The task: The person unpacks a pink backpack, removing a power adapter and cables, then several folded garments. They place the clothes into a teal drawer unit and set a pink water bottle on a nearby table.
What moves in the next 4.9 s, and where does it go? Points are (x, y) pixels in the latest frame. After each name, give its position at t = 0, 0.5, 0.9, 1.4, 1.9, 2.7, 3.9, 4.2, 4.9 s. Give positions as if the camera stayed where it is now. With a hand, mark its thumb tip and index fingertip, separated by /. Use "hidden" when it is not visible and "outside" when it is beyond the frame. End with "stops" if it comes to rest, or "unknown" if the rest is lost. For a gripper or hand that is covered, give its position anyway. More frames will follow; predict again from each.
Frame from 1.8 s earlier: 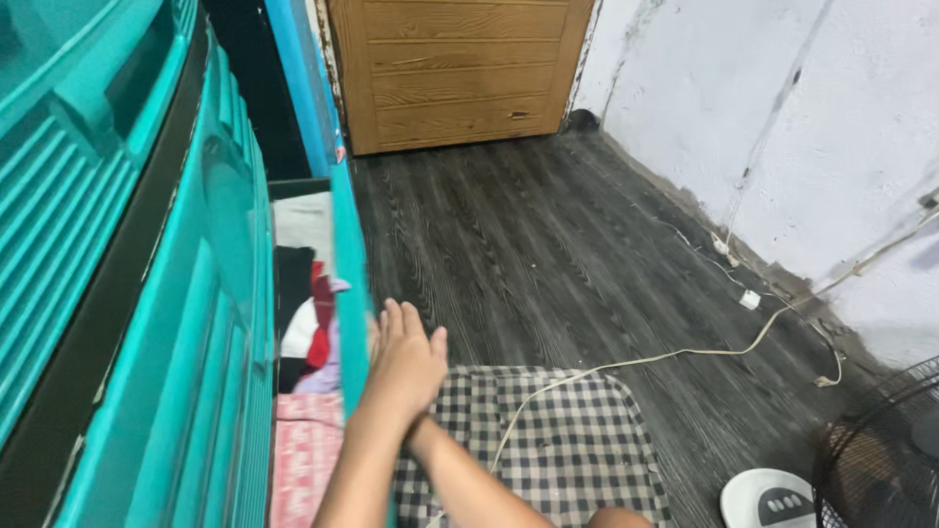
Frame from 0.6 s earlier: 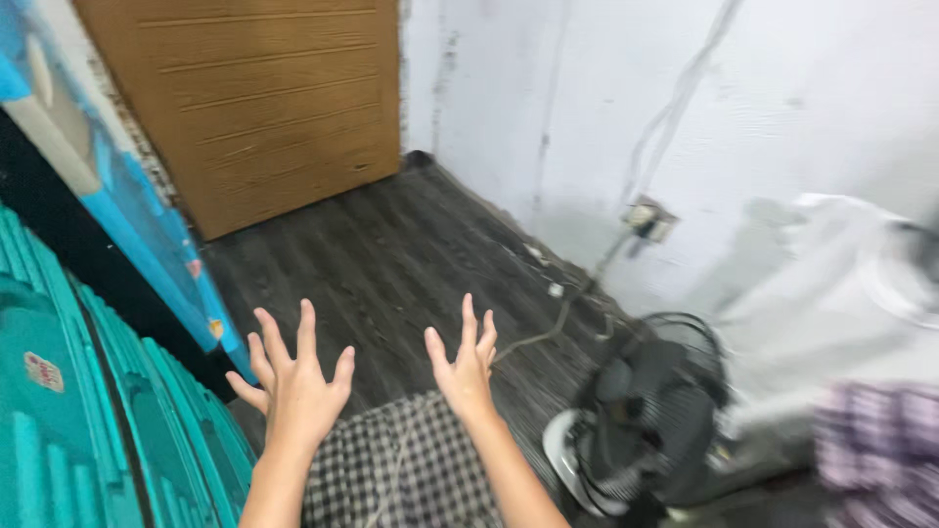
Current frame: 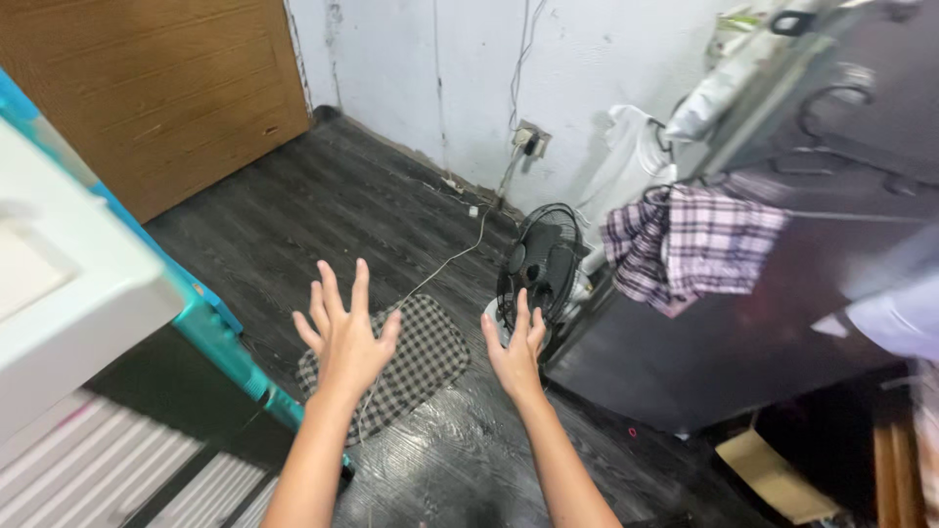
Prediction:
left hand: (399, 318)/(359, 263) outside outside outside outside outside outside outside outside
right hand: (485, 323)/(527, 293) outside/(475, 472) outside outside outside outside outside outside outside

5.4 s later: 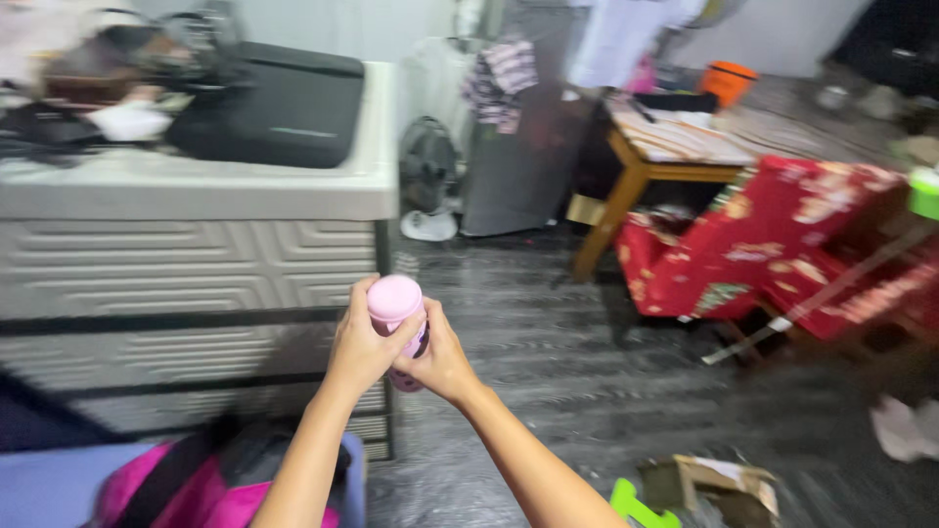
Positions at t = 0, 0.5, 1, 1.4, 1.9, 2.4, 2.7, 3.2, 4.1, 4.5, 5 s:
pink water bottle: (399, 329) (552, 272) (610, 194) (662, 149) (683, 111) (681, 104) (680, 108) (674, 113) stops
left hand: (419, 318)/(378, 279) (573, 277)/(543, 234) (621, 206)/(604, 172) (673, 156)/(661, 128) (694, 115)/(685, 92) (689, 106)/(681, 89) (687, 109)/(677, 94) (681, 114)/(664, 99) (660, 124)/(639, 113) (614, 111)/(593, 102) (549, 159)/(537, 152)
right hand: (384, 356)/(412, 300) (537, 290)/(569, 254) (598, 201)/(628, 183) (649, 164)/(678, 142) (672, 124)/(693, 109) (677, 115)/(692, 102) (693, 107)/(682, 105) (688, 111)/(673, 111) (664, 135)/(674, 129) (638, 120)/(647, 111) (588, 160)/(592, 145)

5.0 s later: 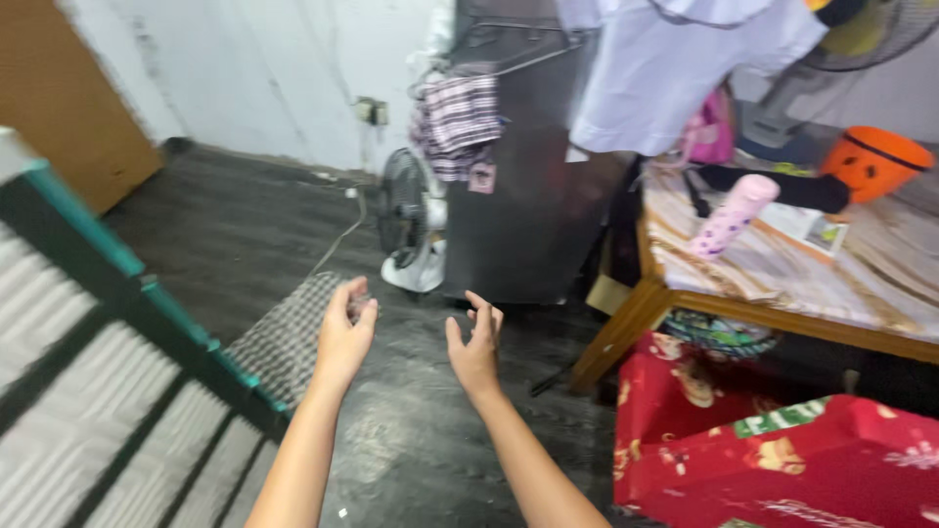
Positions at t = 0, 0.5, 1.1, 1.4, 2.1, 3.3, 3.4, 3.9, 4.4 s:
left hand: (374, 305)/(365, 284) (176, 467)/(182, 447) outside outside outside outside outside outside outside
right hand: (448, 319)/(467, 292) (302, 458)/(314, 416) outside outside outside outside outside outside outside

